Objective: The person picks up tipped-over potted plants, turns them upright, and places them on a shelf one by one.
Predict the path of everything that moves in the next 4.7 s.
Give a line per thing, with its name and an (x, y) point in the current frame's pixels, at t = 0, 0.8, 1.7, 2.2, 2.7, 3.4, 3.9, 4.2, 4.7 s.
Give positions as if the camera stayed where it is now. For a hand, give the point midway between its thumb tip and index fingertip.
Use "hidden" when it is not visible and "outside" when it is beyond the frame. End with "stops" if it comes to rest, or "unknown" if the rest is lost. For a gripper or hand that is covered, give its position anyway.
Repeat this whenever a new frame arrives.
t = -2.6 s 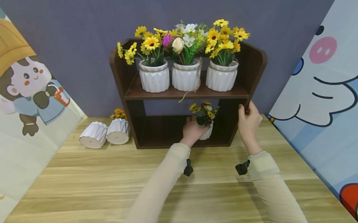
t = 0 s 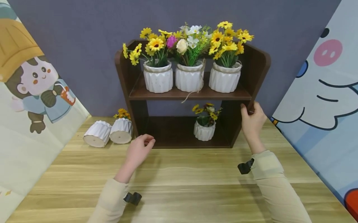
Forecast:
white pot with yellow sunflowers: (121, 127) (121, 127) (123, 126) (123, 126) (123, 126) (123, 128) (120, 132) (120, 134) (119, 137)
left hand: (155, 140) (128, 132) (127, 122) (127, 122) (126, 122) (124, 124) (121, 130) (120, 136) (120, 143)

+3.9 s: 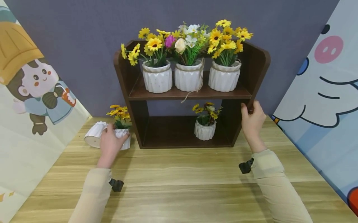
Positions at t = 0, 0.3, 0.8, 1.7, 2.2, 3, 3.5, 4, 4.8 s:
white pot with yellow sunflowers: (121, 132) (120, 134) (119, 137) (119, 139) (119, 139) (130, 148) (148, 146) (162, 140) (173, 131)
left hand: (121, 131) (121, 136) (120, 143) (116, 137) (118, 140) (131, 152) (150, 152) (162, 147) (174, 136)

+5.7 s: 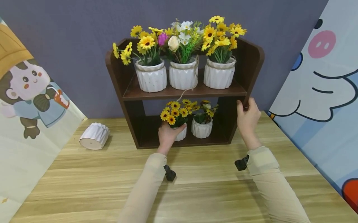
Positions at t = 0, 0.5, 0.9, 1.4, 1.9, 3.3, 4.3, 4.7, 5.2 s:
left hand: (179, 122) (183, 120) (185, 119) (181, 121) (172, 123) (141, 138) (117, 131) (107, 126) (103, 129)

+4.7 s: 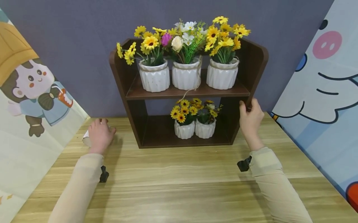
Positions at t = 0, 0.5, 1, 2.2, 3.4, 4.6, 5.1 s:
white pot with red succulent: (97, 134) (98, 134) (98, 134) (97, 136) (106, 138) (108, 141) (112, 149)
left hand: (110, 126) (106, 128) (105, 129) (96, 130) (102, 134) (104, 133) (110, 140)

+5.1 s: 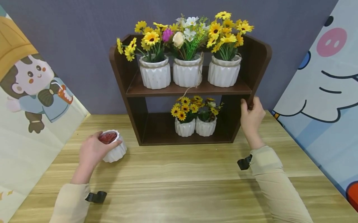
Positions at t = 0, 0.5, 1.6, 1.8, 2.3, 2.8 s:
white pot with red succulent: (112, 146) (127, 150) (159, 142) (160, 140) (161, 132) (163, 127)
left hand: (110, 138) (127, 142) (161, 135) (162, 132) (163, 124) (164, 120)

